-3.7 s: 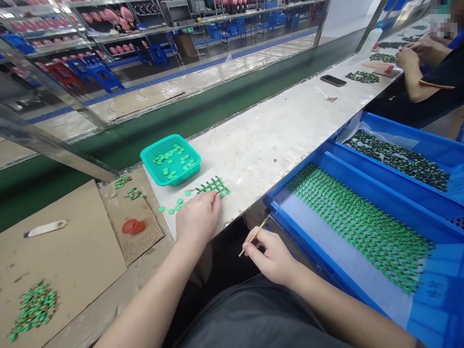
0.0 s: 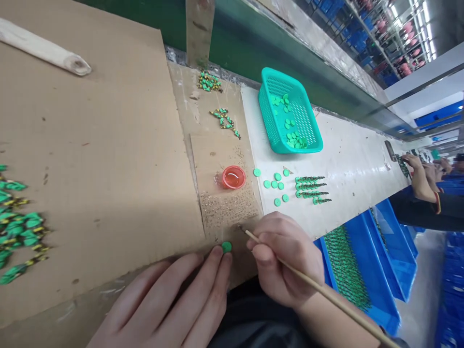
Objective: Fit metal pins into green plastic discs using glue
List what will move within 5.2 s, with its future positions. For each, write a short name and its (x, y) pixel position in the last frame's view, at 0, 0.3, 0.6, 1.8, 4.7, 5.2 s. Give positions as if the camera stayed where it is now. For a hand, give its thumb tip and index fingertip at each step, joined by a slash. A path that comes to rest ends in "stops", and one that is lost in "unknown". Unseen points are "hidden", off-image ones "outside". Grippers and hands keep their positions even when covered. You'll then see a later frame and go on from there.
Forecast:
wooden glue stick with metal tip: (319, 288) (301, 286) (291, 301) (310, 290) (320, 300) (314, 300)
right hand: (259, 249)/(251, 253) (247, 251)/(241, 258) (255, 278)/(247, 280) (247, 269)/(242, 272) (255, 268)/(248, 271) (253, 266)/(247, 277)

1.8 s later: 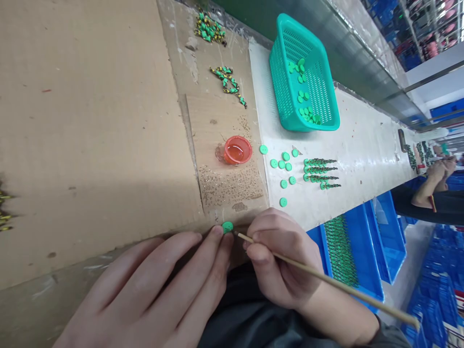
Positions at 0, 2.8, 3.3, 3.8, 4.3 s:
wooden glue stick with metal tip: (326, 278) (341, 292) (331, 290) (331, 272) (258, 261)
green plastic disc: (228, 227) hidden hidden (229, 228) (232, 285)
right hand: (251, 251)/(245, 254) (260, 250)/(252, 254) (257, 248)/(250, 260) (276, 247)/(274, 242) (240, 256)/(237, 271)

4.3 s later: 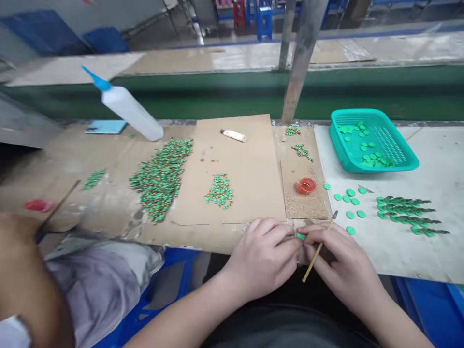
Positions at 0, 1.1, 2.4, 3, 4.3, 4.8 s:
wooden glue stick with metal tip: (320, 247) (376, 270) (314, 230) (381, 220) (339, 197) (333, 196)
green plastic disc: (301, 237) (322, 243) (303, 228) (311, 229) stops
green and gold pin: hidden hidden (278, 226) (304, 226) hidden hidden
left hand: (295, 253)/(298, 250) (228, 186)/(219, 184) (273, 221)/(273, 221) (300, 226)/(305, 226) unknown
right hand: (307, 242)/(305, 247) (351, 250)/(351, 253) (308, 233)/(306, 236) (366, 232)/(369, 227) (315, 220)/(320, 233) (310, 221)/(313, 232)

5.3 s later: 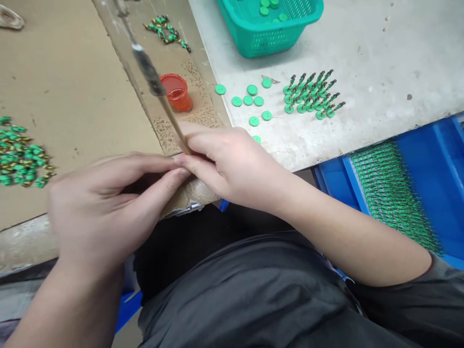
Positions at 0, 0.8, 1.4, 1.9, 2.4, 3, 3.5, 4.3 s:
wooden glue stick with metal tip: (161, 95) (207, 116) (247, 99) (239, 113) (253, 160) (397, 199) (414, 181) hidden
green plastic disc: hidden hidden (191, 170) (145, 219) (179, 165) (311, 109) (307, 116) (307, 116)
green and gold pin: hidden hidden (184, 167) (119, 200) (158, 151) (274, 118) (316, 106) (316, 106)
green plastic disc: (257, 139) (257, 139) (257, 139) (257, 139) (257, 139) (259, 136) (260, 133) (193, 177)
right hand: (174, 157)/(203, 175) (178, 164)/(189, 180) (186, 122)/(215, 146) (182, 139)/(208, 158) (216, 184)/(234, 197) (380, 202)/(369, 219) (406, 193)/(364, 199) unknown

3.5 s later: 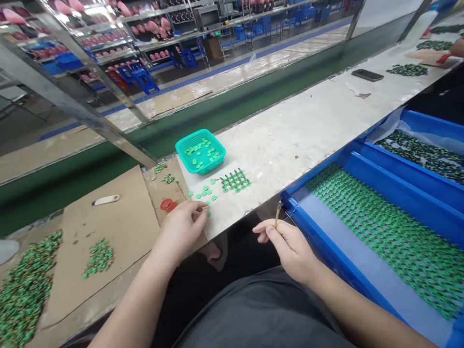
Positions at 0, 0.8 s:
wooden glue stick with metal tip: (277, 217) (182, 241)
green plastic disc: (208, 213) (176, 248)
left hand: (205, 211)/(207, 210) (166, 252)/(173, 250)
right hand: (267, 226)/(256, 236) (181, 248)/(167, 229)

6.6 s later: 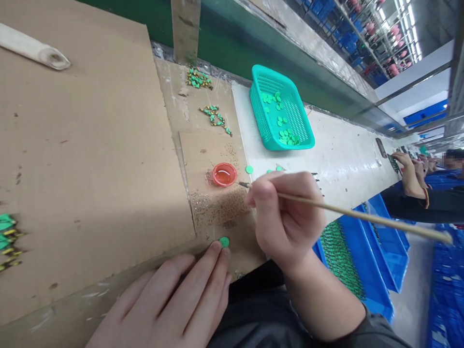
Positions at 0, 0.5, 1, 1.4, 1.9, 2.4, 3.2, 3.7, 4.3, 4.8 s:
wooden glue stick with metal tip: (341, 211) (310, 290) (305, 287) (312, 279) (313, 245) (297, 280) (274, 294) (278, 273) (317, 321) (244, 257)
green plastic disc: hidden (226, 241) (225, 241) (225, 242) (224, 241) (227, 249) (219, 251) stops
green and gold pin: hidden hidden hidden hidden hidden hidden hidden hidden (252, 339) (192, 269)
right hand: (254, 192)/(255, 207) (245, 263)/(242, 274) (241, 260)/(240, 275) (248, 258)/(246, 267) (275, 236)/(264, 234) (264, 252)/(250, 254) (244, 283)/(246, 293) (253, 271)/(252, 273) (267, 333)/(264, 335) (231, 254)/(223, 260)

